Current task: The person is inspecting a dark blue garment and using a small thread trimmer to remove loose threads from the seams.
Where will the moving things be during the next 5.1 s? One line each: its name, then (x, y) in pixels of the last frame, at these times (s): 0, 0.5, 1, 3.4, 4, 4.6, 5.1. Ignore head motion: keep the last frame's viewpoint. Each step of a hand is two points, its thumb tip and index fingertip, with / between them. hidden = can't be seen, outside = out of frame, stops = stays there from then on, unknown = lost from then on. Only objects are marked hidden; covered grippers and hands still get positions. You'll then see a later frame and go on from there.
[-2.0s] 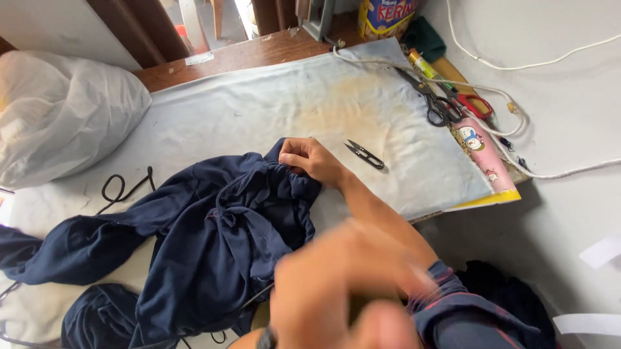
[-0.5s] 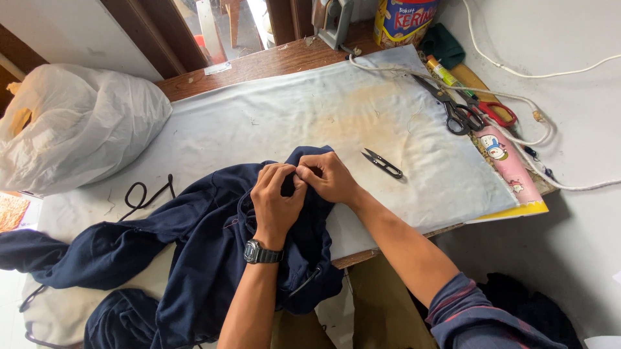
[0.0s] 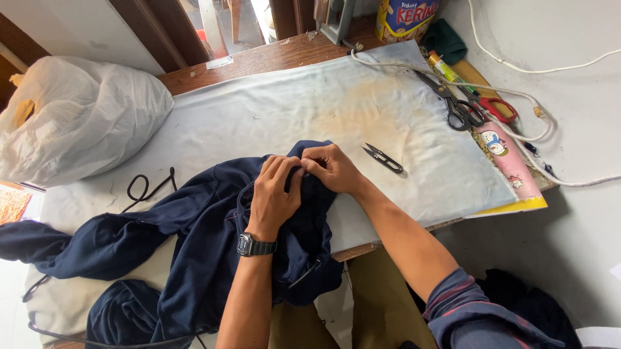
dark blue hooded garment: (225, 233) (223, 234) (223, 236) (236, 327) (259, 255) (288, 243) (272, 317)
left hand: (300, 168)/(303, 165) (298, 169)/(301, 166) (301, 171)/(302, 169) (274, 205)/(289, 218) outside (60, 273)/(93, 260) (229, 249)/(227, 246)

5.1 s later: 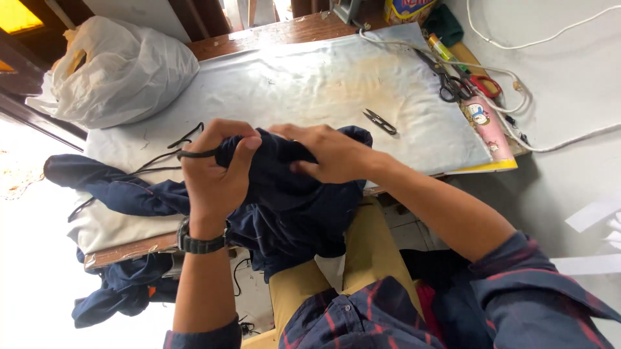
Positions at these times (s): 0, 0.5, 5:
dark blue hooded garment: (281, 199) (290, 164) (344, 117)
left hand: (259, 130)/(257, 129) (119, 192)/(167, 200) unknown
right hand: (297, 164)/(275, 134) (367, 43)/(359, 31) (487, 58)/(483, 47)

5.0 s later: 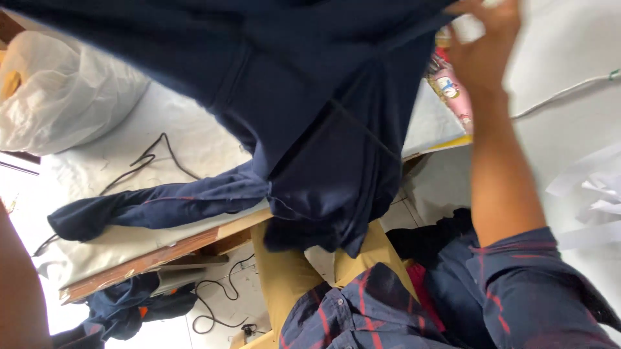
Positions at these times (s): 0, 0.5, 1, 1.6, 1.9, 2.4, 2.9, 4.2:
dark blue hooded garment: (310, 111) (287, 167) (297, 171) (293, 170) (306, 158) (301, 163) (299, 161) (294, 162)
right hand: (449, 32)/(442, 20) (365, 165)/(369, 146) (388, 168)/(393, 163) (426, 144)/(425, 152) (469, 73)/(468, 80) (337, 156)/(339, 128) (379, 113)/(372, 110) (369, 125)/(365, 114)

